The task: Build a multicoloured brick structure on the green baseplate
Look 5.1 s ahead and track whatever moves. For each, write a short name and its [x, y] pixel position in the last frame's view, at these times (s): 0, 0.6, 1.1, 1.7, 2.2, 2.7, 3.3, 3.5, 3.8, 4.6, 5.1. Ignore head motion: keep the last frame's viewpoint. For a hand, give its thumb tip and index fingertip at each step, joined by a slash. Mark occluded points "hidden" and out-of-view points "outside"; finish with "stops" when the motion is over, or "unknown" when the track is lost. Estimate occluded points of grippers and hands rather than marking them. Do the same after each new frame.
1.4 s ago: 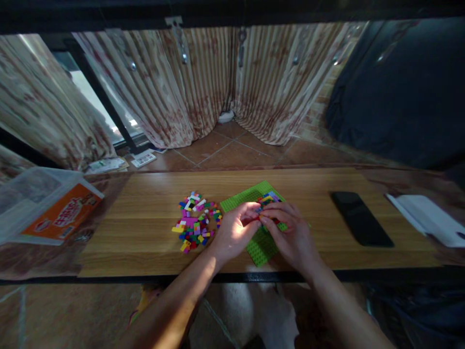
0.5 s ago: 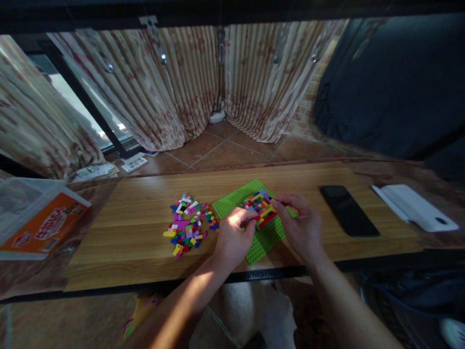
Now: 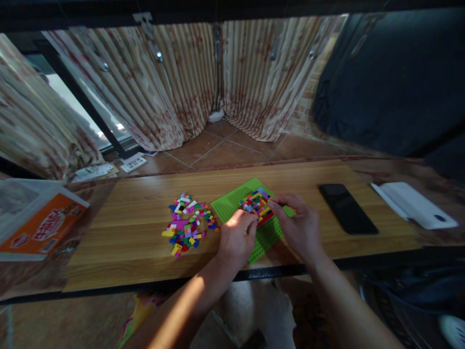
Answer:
left hand: [255, 221]/[260, 222] [253, 223]/[261, 222] [253, 224]/[258, 219] [254, 225]/[260, 220] [211, 220]/[220, 218] [207, 221]/[217, 221] [225, 214]/[230, 217] [247, 218]/[246, 229] [250, 217]/[247, 230] [250, 217]/[246, 232] [252, 216]/[254, 233]
right hand: [272, 203]/[270, 204] [263, 216]/[259, 215] [258, 221]/[257, 223] [258, 220]/[258, 225] [260, 220]/[258, 221] [262, 218]/[259, 217] [259, 218]/[257, 217] [254, 222]/[251, 216] [252, 227]/[249, 222] stops

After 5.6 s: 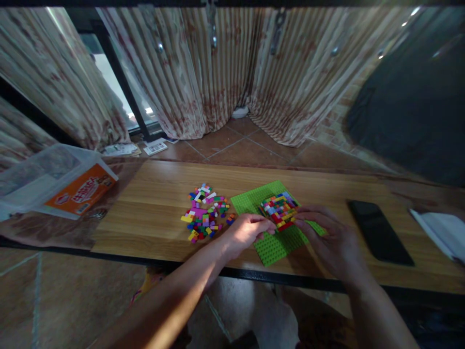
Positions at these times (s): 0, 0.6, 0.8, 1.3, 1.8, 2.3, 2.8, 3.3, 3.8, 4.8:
green baseplate with multicoloured brick structure: [274, 219] [274, 219] [274, 219] [274, 219] [274, 219] [274, 219] [274, 218] [289, 220] [266, 229] [280, 229]
left hand: [275, 223]/[278, 230] [277, 235]/[281, 237] [278, 236]/[282, 238] [280, 238]/[283, 240] [278, 235]/[280, 241] [268, 221]/[272, 220] [266, 223]/[268, 200] [291, 251]/[291, 226] [312, 285]/[319, 280] unknown
right hand: [296, 223]/[293, 221] [284, 229]/[283, 229] [285, 228]/[285, 228] [286, 228]/[285, 231] [285, 226]/[283, 229] [301, 209]/[299, 209] [296, 211]/[292, 213] [316, 201]/[314, 197] [281, 203]/[278, 196] [244, 245]/[242, 234]

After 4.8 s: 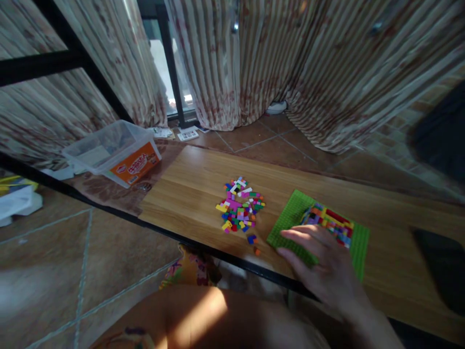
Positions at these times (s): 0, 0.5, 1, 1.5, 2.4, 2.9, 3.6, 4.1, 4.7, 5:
small orange brick: [257, 252] hidden hidden hidden [361, 216] [361, 211] [352, 209] [328, 206] stops
small blue brick: [251, 240] [249, 242] [277, 220] [287, 217] [303, 211] stops
right hand: [284, 247]/[282, 235] [251, 246]/[247, 241] [278, 225]/[276, 222] [309, 223]/[306, 218] [366, 219]/[361, 212] [365, 212]/[362, 209] [359, 214]/[344, 209] [331, 210]/[324, 204] stops

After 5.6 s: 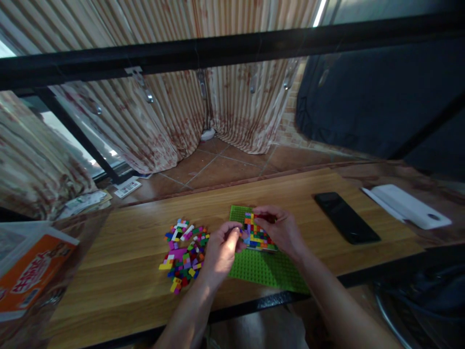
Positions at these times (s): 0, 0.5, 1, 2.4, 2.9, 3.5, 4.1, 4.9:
right hand: [254, 219]/[253, 214] [258, 216]/[257, 213] [255, 216]/[254, 213] [268, 214]/[265, 210] [247, 232]/[243, 230] [253, 230]/[249, 232] [262, 218]/[256, 217] [260, 217]/[253, 221]

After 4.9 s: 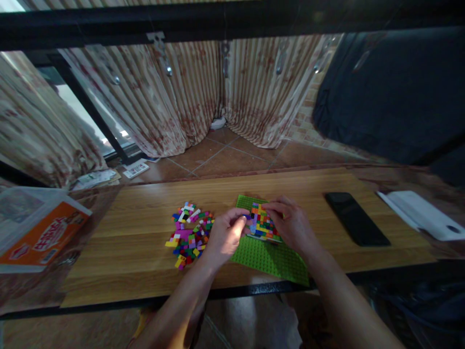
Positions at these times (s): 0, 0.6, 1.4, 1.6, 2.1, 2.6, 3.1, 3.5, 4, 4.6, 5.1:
right hand: [267, 208]/[259, 211] [270, 208]/[264, 209] [268, 203]/[268, 200] [266, 205]/[266, 203] [263, 212]/[259, 208] [255, 218]/[251, 215] [278, 207]/[274, 206] [276, 211]/[271, 211] [273, 210]/[269, 211] stops

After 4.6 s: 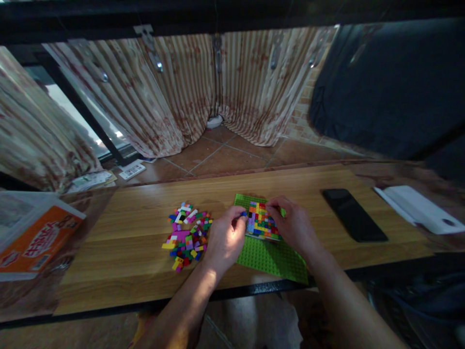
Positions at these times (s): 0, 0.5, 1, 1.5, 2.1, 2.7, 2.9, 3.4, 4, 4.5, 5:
small blue brick: [243, 214] [245, 214] [244, 214] [244, 214] [244, 215] [241, 212] [245, 213] [259, 217] [277, 208] stops
left hand: [245, 218]/[247, 212] [244, 218]/[247, 212] [244, 219]/[247, 214] [244, 219]/[247, 213] [244, 219]/[248, 214] [238, 215]/[244, 206] [242, 216]/[248, 206] [252, 218]/[256, 206] [246, 217]/[249, 208] stops
right hand: [269, 207]/[265, 210] [270, 205]/[267, 211] [270, 206]/[267, 208] [271, 208]/[268, 205] [268, 209]/[270, 204] [289, 195]/[289, 196] [286, 201]/[285, 201] [261, 220]/[258, 217] [279, 206]/[271, 204] [274, 209]/[268, 209] [275, 208]/[270, 209]

